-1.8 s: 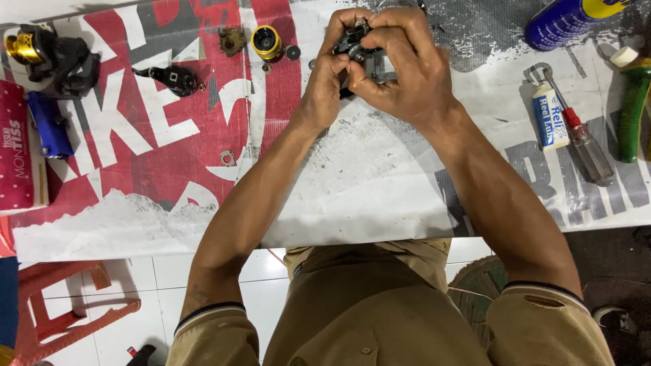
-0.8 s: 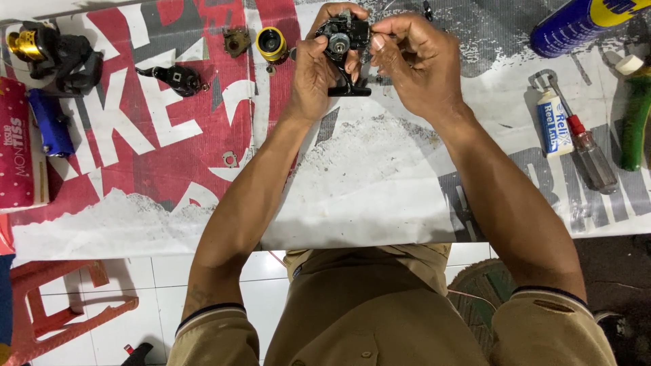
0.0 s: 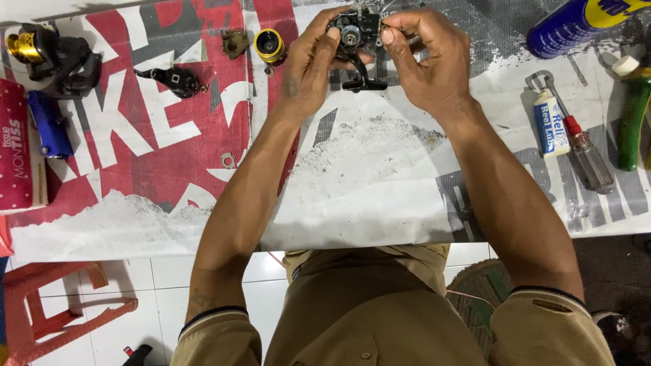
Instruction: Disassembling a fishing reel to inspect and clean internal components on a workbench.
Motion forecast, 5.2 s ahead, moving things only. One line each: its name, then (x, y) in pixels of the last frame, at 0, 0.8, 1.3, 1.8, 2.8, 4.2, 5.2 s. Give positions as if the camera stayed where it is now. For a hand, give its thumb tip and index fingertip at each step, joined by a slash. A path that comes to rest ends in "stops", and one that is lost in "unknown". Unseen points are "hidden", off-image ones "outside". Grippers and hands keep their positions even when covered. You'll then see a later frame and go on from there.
black fishing reel body: (355, 30) (359, 27) (355, 29) (359, 32) (363, 33) (366, 35) (372, 25)
left hand: (331, 40)/(352, 8) (338, 39)/(347, 3) (335, 37)/(341, 1) (341, 38)/(351, 6) (343, 40)/(353, 8) (344, 43)/(363, 8) (343, 32)/(356, 22)
right hand: (387, 33)/(387, 22) (391, 34)/(392, 20) (387, 37)/(386, 23) (392, 35)/(387, 30) (397, 42)/(390, 33) (392, 37)/(390, 47) (400, 21)/(391, 3)

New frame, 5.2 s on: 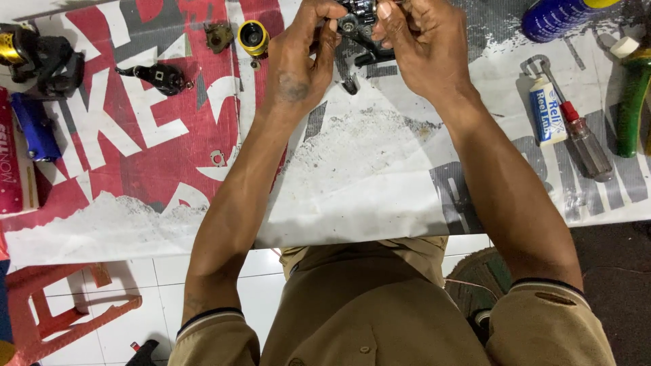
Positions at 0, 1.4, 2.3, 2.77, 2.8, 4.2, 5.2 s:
left hand: (328, 24)/(340, 14) (335, 34)/(343, 19) (325, 26)/(337, 20) (322, 24)/(334, 18) (320, 23)/(332, 18) (340, 37)/outside (338, 26)/(338, 1)
right hand: (386, 11)/outside (390, 4)/outside (383, 6)/(377, 8) (386, 19)/(370, 13) (387, 23)/(369, 13) (384, 33)/(372, 40) (359, 37)/(358, 11)

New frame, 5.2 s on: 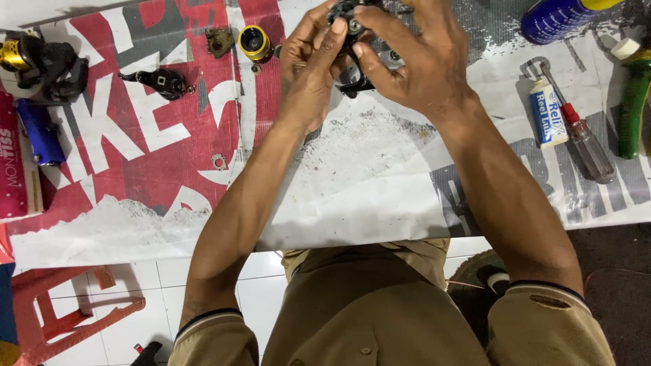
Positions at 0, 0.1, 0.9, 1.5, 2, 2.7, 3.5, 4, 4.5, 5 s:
black fishing reel body: (351, 22) (354, 22) (364, 16) (344, 10) (345, 15) (339, 5) (340, 16) (339, 18) stops
left hand: (340, 28)/(341, 3) (343, 33)/outside (354, 45)/outside (322, 19)/outside (336, 25)/outside (331, 17)/outside (328, 28)/outside (336, 25)/outside (334, 34)/(330, 5) (329, 25)/outside
right hand: (361, 39)/(360, 13) (365, 32)/(364, 10) (368, 27)/(376, 2) (380, 20)/outside (375, 23)/outside (382, 21)/(371, 7) (376, 29)/(362, 48) (373, 25)/(365, 47) (374, 31)/(367, 26) (373, 23)/(361, 51)

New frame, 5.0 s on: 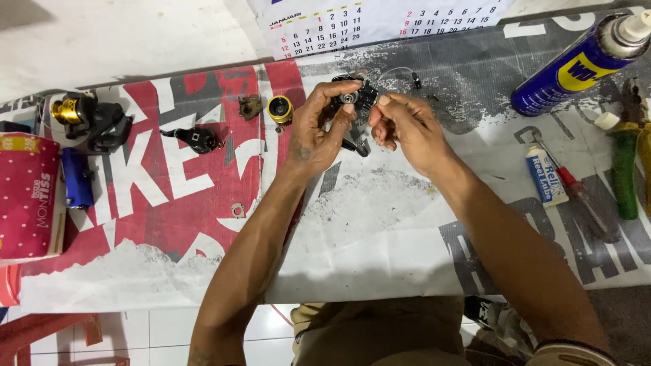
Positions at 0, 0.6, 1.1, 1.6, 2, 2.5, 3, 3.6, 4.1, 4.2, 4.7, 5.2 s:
black fishing reel body: (354, 97) (354, 94) (357, 96) (360, 94) (360, 92) (362, 95) (361, 96) (368, 92) (378, 96) (376, 95) (369, 87) (364, 85)
left hand: (348, 100)/(355, 81) (345, 104)/(344, 83) (352, 107)/(346, 88) (347, 105)/(351, 88) (346, 105)/(348, 87) (347, 107)/(352, 87) (353, 106)/(351, 84) (360, 102)/(358, 83) (364, 109)/(366, 99) (362, 109)/(365, 97) (353, 97)/(357, 87) (346, 95)/(350, 83)
right hand: (383, 99)/(373, 120) (378, 104)/(375, 103) (384, 100)/(376, 121) (390, 93)/(376, 118) (388, 96)/(380, 107) (388, 103)/(382, 114) (389, 100)/(383, 118) (396, 92)/(390, 96) (396, 87)/(393, 92) (393, 87)/(391, 86) (373, 104)/(383, 94) (370, 106)/(372, 95)

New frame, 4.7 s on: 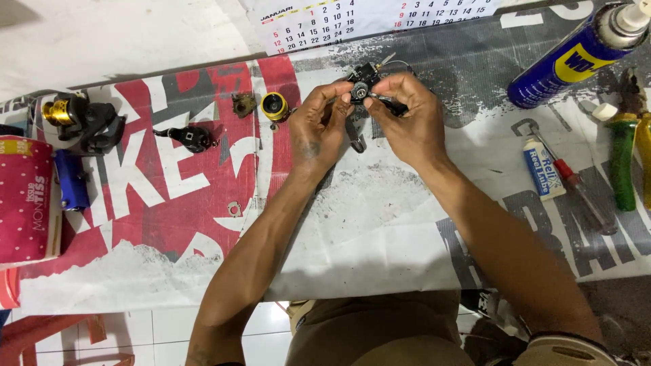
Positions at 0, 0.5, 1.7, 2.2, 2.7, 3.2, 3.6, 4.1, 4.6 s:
black fishing reel body: (363, 82) (358, 81) (361, 80) (363, 81) (351, 80) (329, 95) (339, 102) (339, 109) (334, 112)
left hand: (347, 93)/(351, 83) (339, 91)/(343, 79) (349, 95)/(348, 84) (350, 96)/(349, 90) (333, 93)/(320, 59) (313, 87)/(347, 74) (315, 89)/(341, 80) (329, 109)/(339, 83) (321, 109)/(336, 85)
right hand: (368, 100)/(377, 89) (364, 101)/(366, 91) (371, 91)/(374, 87) (363, 97)/(375, 90) (362, 102)/(362, 91) (336, 130)/(335, 111) (363, 106)/(357, 97) (363, 118)/(364, 111) (356, 120)/(355, 142)

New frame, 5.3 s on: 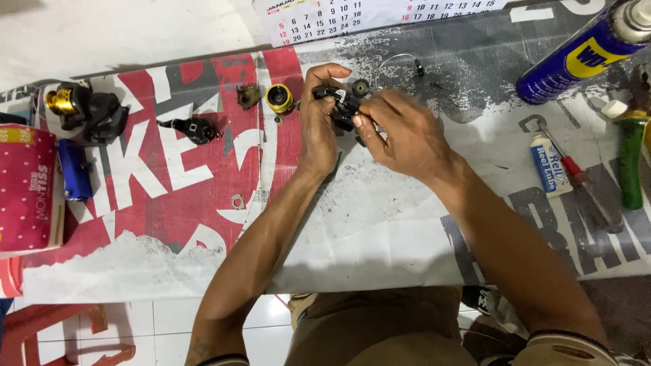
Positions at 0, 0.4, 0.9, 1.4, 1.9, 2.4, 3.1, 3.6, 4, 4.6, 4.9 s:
black fishing reel body: (340, 104) (339, 101) (346, 103) (349, 96) (348, 100) (356, 92) stops
left hand: (327, 94)/(345, 77) (329, 94)/(343, 73) (339, 99)/(353, 81) (335, 104)/(352, 66) (344, 111)/(346, 82) (353, 102)/(356, 73) (352, 98)/(357, 68) (353, 99)/(360, 67) (349, 100)/(358, 67) (342, 103)/(358, 71) (341, 106)/(356, 73)
right hand: (360, 118)/(363, 111) (358, 114)/(362, 107) (369, 114)/(370, 109) (376, 100)/(371, 106) (375, 104)/(370, 120) (385, 95)/(379, 119) (386, 96)/(383, 95) (385, 90)/(378, 115) (385, 91)/(380, 112) (389, 98)/(388, 121) (386, 95)/(381, 119)

